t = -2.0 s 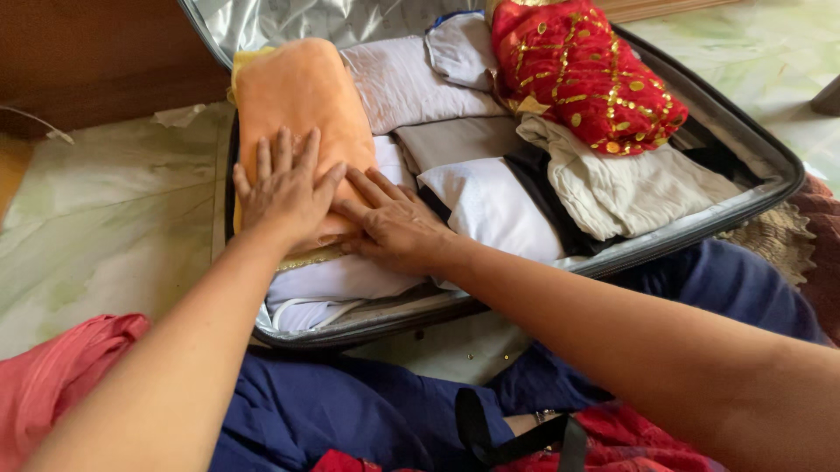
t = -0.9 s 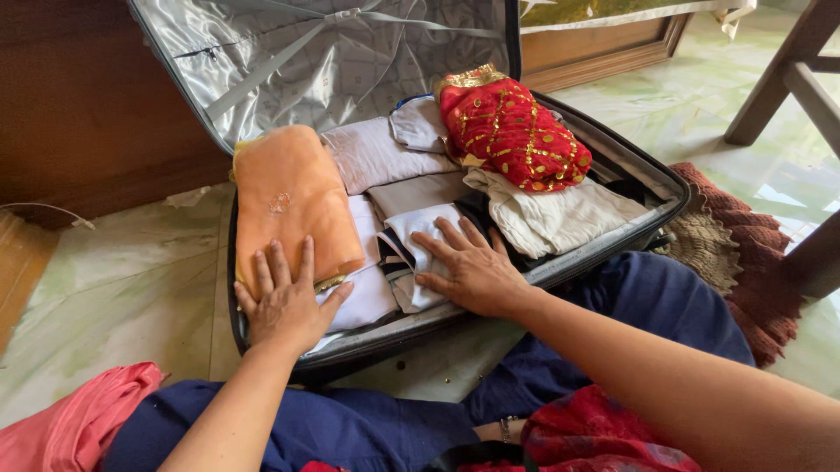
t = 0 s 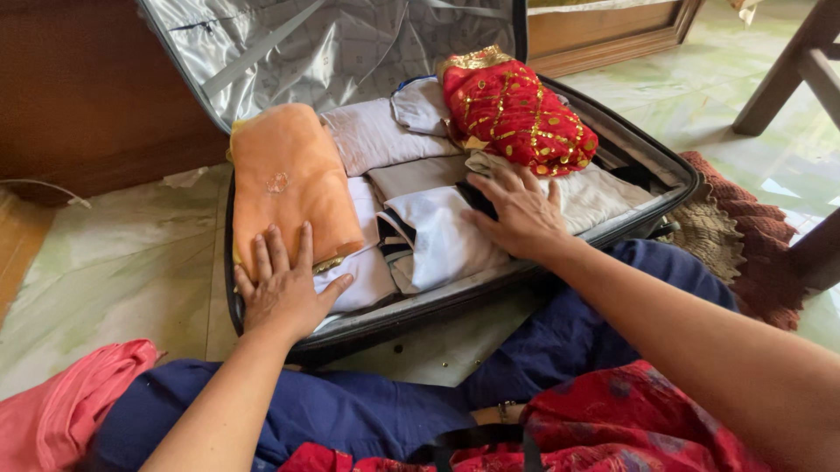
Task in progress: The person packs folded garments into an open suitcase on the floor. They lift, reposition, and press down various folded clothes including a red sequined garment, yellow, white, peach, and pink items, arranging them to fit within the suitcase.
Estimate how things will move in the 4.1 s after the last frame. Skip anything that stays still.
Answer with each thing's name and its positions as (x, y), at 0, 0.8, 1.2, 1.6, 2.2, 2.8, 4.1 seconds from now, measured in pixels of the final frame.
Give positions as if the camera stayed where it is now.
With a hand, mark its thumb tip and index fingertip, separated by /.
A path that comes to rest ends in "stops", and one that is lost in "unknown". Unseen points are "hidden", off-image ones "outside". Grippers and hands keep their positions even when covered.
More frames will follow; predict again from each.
red garment with gold sequins: (516, 113) (512, 113) (527, 111) (508, 118) (501, 132) stops
folded white garment with dark trim: (440, 236) (440, 236) (440, 236) (440, 236) (440, 236) (435, 237) (333, 220)
left hand: (351, 277)/(301, 223) (350, 277)/(301, 220) (351, 276)/(301, 220) (352, 277)/(301, 221) (334, 299)/(296, 228) (333, 298)/(294, 230) (371, 246)/(368, 231)
right hand: (461, 221)/(467, 184) (563, 116)/(596, 120) (584, 118)/(599, 130) (505, 156)/(526, 131) (481, 203)/(494, 158) (450, 269)/(439, 203) (375, 299)/(349, 223)

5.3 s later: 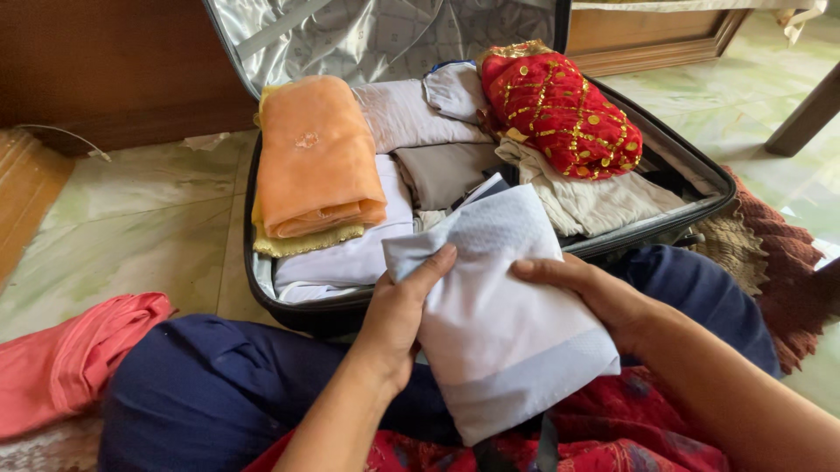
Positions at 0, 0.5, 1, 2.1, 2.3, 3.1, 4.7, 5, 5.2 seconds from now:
folded white garment with dark trim: (501, 308) (460, 216) (344, 229) (348, 241) (346, 245) (352, 242) (341, 234) stops
folded coral garment: (72, 361) (72, 361) (72, 361) (72, 361) (72, 361) (72, 361) hidden hidden (87, 343)
left hand: (443, 249)/(455, 248) (376, 203)/(395, 192) (310, 250)/(244, 213) (351, 264)/(332, 206) (334, 286)/(333, 209) (328, 299)/(330, 201) unknown
right hand: (529, 266)/(503, 284) (624, 182)/(495, 189) (385, 212)/(369, 183) (373, 273)/(364, 216) (377, 280)/(365, 215) (388, 294)/(374, 212) (388, 273)/(379, 212) stops

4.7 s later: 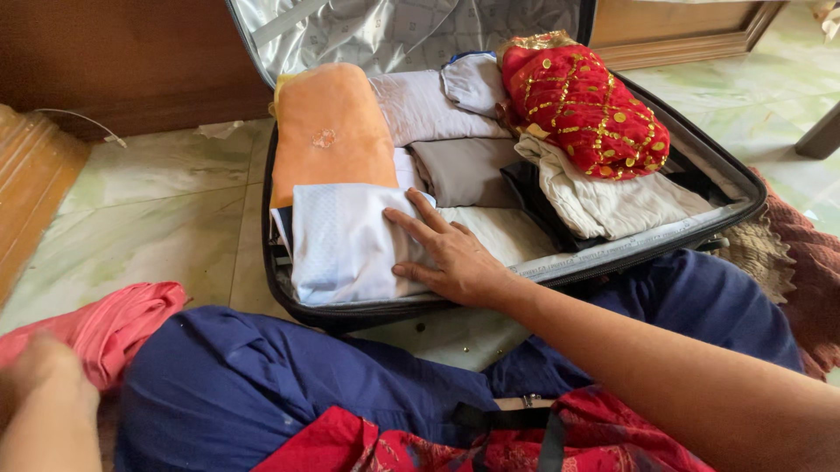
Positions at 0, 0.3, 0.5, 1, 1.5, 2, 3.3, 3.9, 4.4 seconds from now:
folded coral garment: hidden hidden (95, 338) (91, 331) (92, 334) (80, 226) (525, 173) (523, 211) (529, 198)
right hand: (397, 274)/(388, 212) (397, 275)/(388, 213) (397, 275)/(389, 214) (397, 274)/(388, 214) (398, 273)/(391, 214) (404, 268)/(397, 212) (558, 143)/(555, 143) (528, 175)/(510, 150) (552, 162)/(549, 111)

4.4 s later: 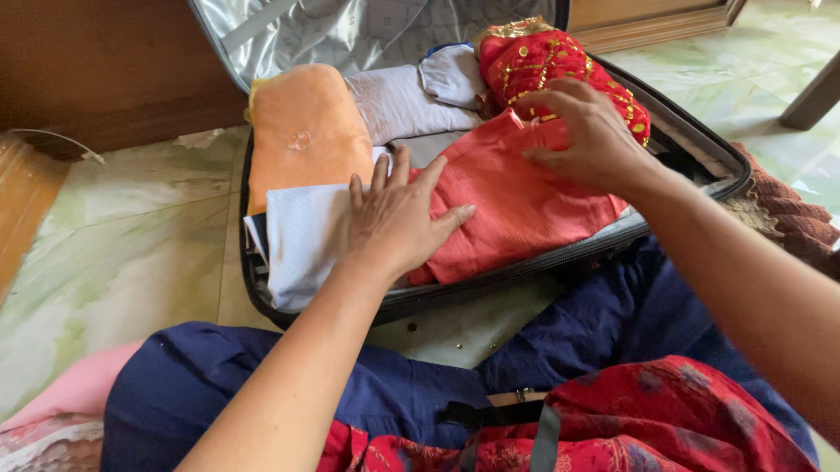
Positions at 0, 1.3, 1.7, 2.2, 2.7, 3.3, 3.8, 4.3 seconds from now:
folded coral garment: (505, 199) (487, 211) (502, 204) (496, 208) (495, 203) (488, 201) (485, 203) (479, 207)
left hand: (469, 218)/(440, 158) (342, 231)/(325, 201) (441, 235)/(414, 181) (463, 277)/(428, 187) (454, 274)/(449, 183) (467, 269)/(461, 211) (473, 270)/(460, 205) (470, 272)/(455, 208)
right hand: (530, 159)/(523, 108) (524, 200)/(528, 177) (578, 209)/(562, 179) (574, 234)/(556, 192) (550, 193)/(559, 151) (526, 192)/(531, 155) (525, 229)/(519, 169) (534, 249)/(516, 174)

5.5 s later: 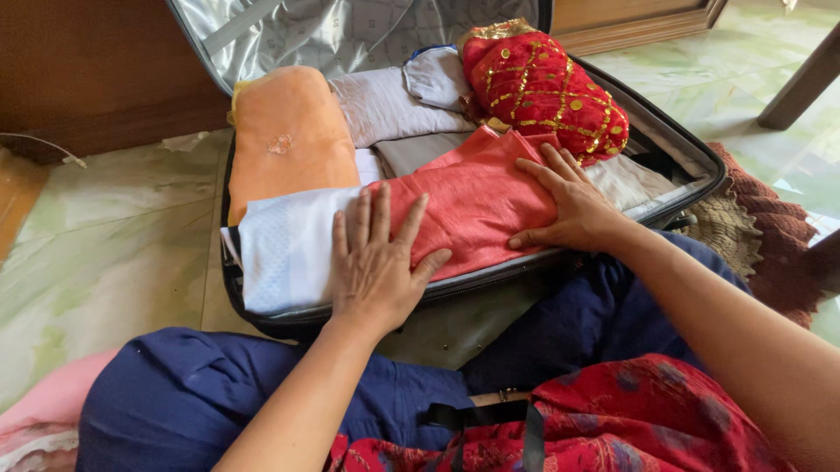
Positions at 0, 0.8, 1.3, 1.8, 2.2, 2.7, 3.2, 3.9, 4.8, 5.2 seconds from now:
pink garment with white lace: (45, 417) (45, 417) (45, 417) (45, 417) (45, 417) (45, 417) (45, 417) (42, 417) (69, 169) (364, 192)
left hand: (450, 254)/(421, 192) (408, 237)/(375, 186) (348, 225)/(318, 188) (342, 226)/(307, 191) (329, 231)/(282, 197) (295, 308)/(287, 210) (187, 259)/(164, 235) (62, 400)/(75, 409) (104, 159)/(57, 125) (400, 179)/(350, 130)

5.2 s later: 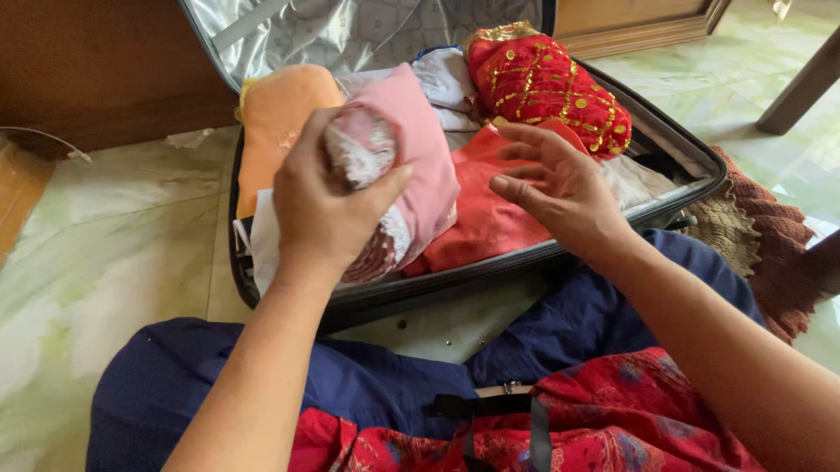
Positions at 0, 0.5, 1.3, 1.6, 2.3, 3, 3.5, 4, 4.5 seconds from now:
pink garment with white lace: (391, 170) (415, 169) (471, 186) (452, 188) (461, 213) (448, 218) (437, 217) (446, 223) (460, 222)
left hand: (411, 169)/(362, 120) (480, 249)/(443, 141) (458, 235)/(403, 87) (415, 218)/(361, 170) (391, 221)/(428, 216) (410, 238)/(441, 242) (409, 229)/(450, 245) (402, 230)/(436, 240) (407, 238)/(431, 242)
right hand: (498, 187)/(506, 126) (455, 208)/(475, 97) (558, 146)/(540, 134) (555, 163)/(535, 155) (620, 143)/(555, 134) (565, 146)/(587, 115) (451, 271)/(449, 182) (565, 152)/(586, 90) (557, 173)/(565, 126)

